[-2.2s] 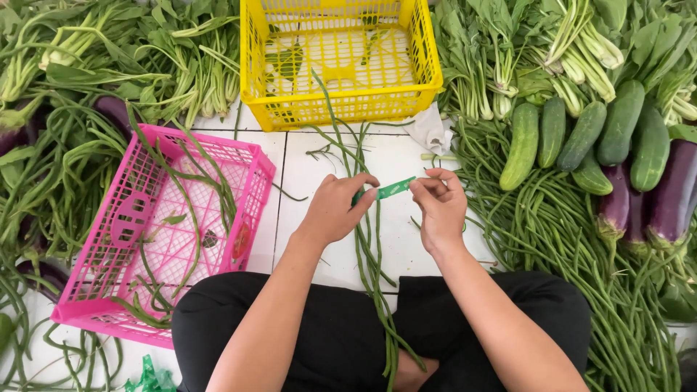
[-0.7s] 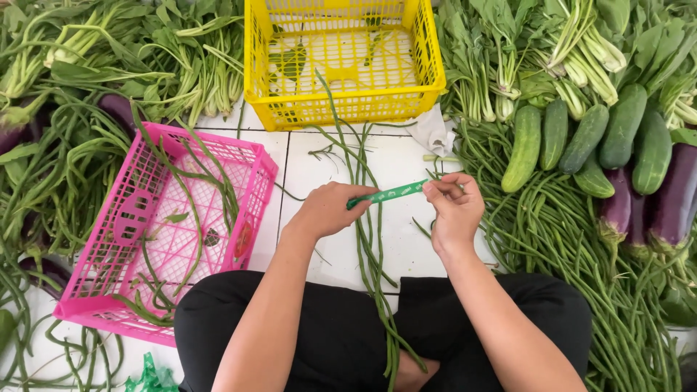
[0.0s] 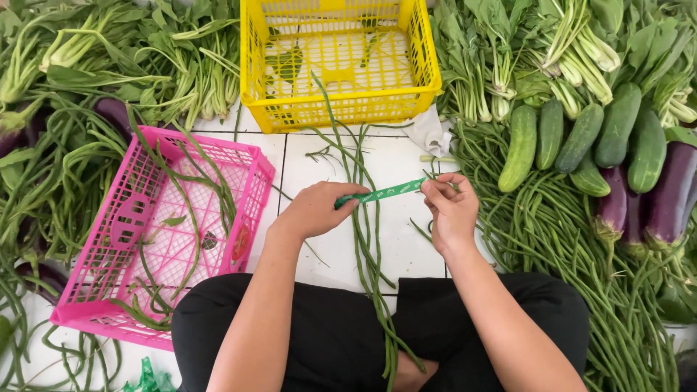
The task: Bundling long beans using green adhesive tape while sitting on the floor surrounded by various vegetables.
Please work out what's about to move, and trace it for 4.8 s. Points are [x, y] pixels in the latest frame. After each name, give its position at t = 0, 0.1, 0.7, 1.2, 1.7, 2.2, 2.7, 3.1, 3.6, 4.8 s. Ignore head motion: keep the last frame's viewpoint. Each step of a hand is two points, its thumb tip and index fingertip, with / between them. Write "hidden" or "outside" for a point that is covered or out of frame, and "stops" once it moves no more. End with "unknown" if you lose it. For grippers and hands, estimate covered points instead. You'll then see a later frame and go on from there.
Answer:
green tape roll: [343, 203] [342, 203] [347, 210] [345, 205] [346, 202] [352, 211] [351, 215] [350, 216] [345, 223] [350, 216]
strip of green printed tape: [394, 191] [393, 190] [393, 196] [396, 194] [396, 193] [398, 200] [394, 204] [393, 203] [374, 206] [371, 196]
left hand: [352, 201]/[365, 193] [352, 201]/[365, 194] [359, 215]/[377, 198] [360, 212]/[370, 194] [358, 212]/[371, 193] [364, 222]/[386, 197] [361, 228]/[384, 205] [358, 226]/[384, 206] [351, 226]/[375, 202] [356, 219]/[375, 187]
right hand: [424, 183]/[440, 177] [423, 184]/[437, 177] [420, 187]/[435, 171] [430, 183]/[448, 170] [432, 183]/[451, 171] [432, 185]/[450, 173] [427, 187]/[446, 176] [427, 188]/[445, 178] [435, 176]/[432, 173] [448, 226]/[460, 201]

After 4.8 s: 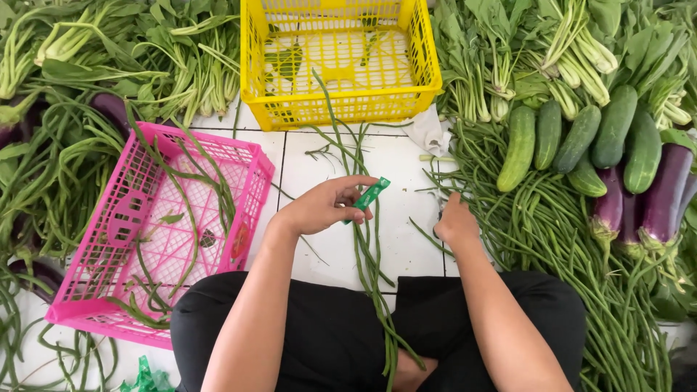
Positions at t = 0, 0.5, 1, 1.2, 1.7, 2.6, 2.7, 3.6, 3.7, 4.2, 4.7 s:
green tape roll: [353, 212] [352, 218] [354, 218] [355, 221] [358, 224] [369, 217] [371, 214] [313, 199] [310, 200] [316, 212] [316, 212]
strip of green printed tape: [374, 193] [373, 200] [374, 201] [376, 203] [380, 206] [390, 186] [388, 181] [418, 185] [423, 190] [433, 191] [437, 194]
small black-handled scissors: [441, 213] [418, 230] [410, 237] [408, 235] [402, 235] [466, 195] [463, 200] [458, 211] stops
left hand: [359, 216]/[378, 184] [361, 222]/[379, 191] [361, 224]/[381, 196] [363, 225]/[383, 197] [364, 228]/[387, 202] [367, 226]/[386, 183] [370, 223]/[386, 178] [329, 207]/[342, 188] [320, 204]/[316, 189] [365, 227]/[358, 227] [363, 216]/[367, 217]
right hand: [448, 224]/[459, 199] [418, 246]/[409, 230] [408, 257]/[402, 239] [405, 255]/[400, 238] [398, 252]/[395, 238] [467, 206]/[468, 192] [465, 207]/[459, 204] [433, 194]/[434, 197] [439, 202]/[447, 207] [439, 191]/[450, 202] [444, 188]/[444, 198]

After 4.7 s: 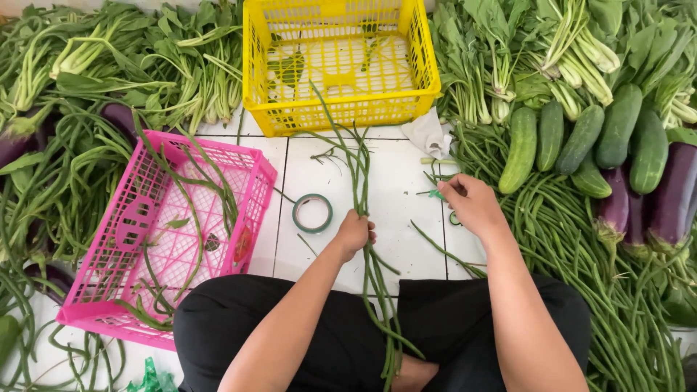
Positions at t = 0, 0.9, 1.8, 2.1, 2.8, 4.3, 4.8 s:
strip of green printed tape: [435, 194] [399, 206] [400, 200] [400, 199] stops
bunch of long beans: [366, 237] [393, 236] [392, 234] [390, 233] [390, 232] [384, 233] [381, 231]
left hand: [362, 217]/[367, 218] [399, 213]/[398, 214] [377, 198]/[400, 196] [375, 197]/[397, 186] [375, 189]/[383, 197] [369, 189]/[390, 186] [371, 185]/[392, 191]
right hand: [442, 188]/[442, 198] [412, 206]/[419, 210] [419, 203]/[425, 204] [427, 202]/[430, 205] [419, 200]/[423, 201] [410, 199]/[416, 202] [410, 199]/[418, 203]

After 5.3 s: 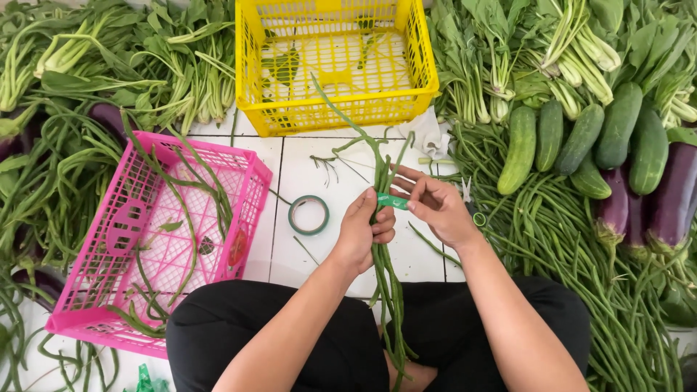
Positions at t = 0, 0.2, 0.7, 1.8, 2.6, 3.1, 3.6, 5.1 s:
strip of green printed tape: [392, 200] [392, 201] [389, 203] [399, 214] [390, 206] [394, 202] [397, 195] [374, 176]
bunch of long beans: [380, 237] [381, 237] [376, 239] [387, 244] [385, 240] [387, 238] [396, 235] [373, 214]
left hand: [368, 188]/[395, 190] [371, 187]/[396, 190] [369, 182]/[398, 192] [391, 188]/[403, 215] [377, 185]/[409, 192] [385, 191]/[402, 179] [392, 198]/[413, 204] [359, 185]/[366, 159]
right hand: [405, 205]/[413, 208] [405, 202]/[410, 204] [405, 208]/[410, 210] [395, 212]/[402, 211] [395, 207]/[392, 204] [394, 209]/[391, 211] [403, 201]/[399, 205] [432, 184]/[425, 171]

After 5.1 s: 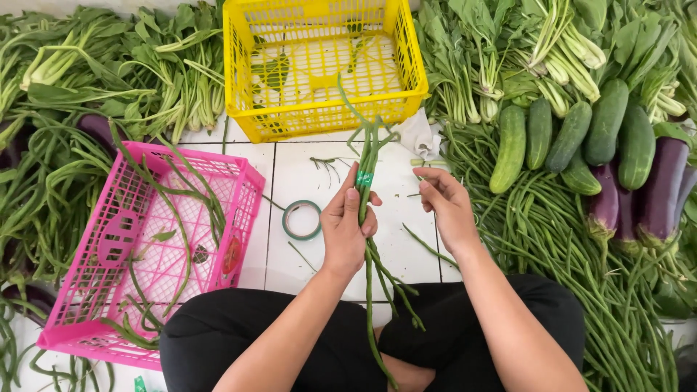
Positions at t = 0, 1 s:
left hand: [349, 189]/[355, 163] [370, 196]/[382, 177]
right hand: [422, 186]/[415, 173] [404, 198]/[396, 192]

